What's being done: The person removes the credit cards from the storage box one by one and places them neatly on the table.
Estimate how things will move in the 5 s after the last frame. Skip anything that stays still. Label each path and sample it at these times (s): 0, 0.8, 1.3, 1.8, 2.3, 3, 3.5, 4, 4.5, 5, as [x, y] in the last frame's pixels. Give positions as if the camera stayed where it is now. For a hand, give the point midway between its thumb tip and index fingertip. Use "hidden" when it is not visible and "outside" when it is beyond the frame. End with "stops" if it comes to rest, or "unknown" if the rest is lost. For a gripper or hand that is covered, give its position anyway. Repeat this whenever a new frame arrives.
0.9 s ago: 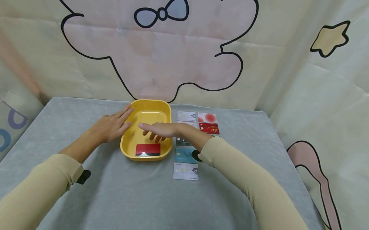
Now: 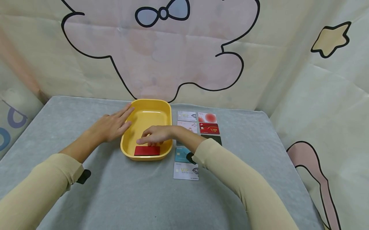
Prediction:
red and white credit card: [147, 151] [149, 152] [148, 154] [146, 155] [148, 154] [156, 146] [174, 140] [199, 147] [213, 162] [214, 169]
right hand: [142, 143] [142, 151] [144, 153] [154, 157] [160, 155] [166, 141] [182, 134] [209, 142] [222, 157] [224, 164]

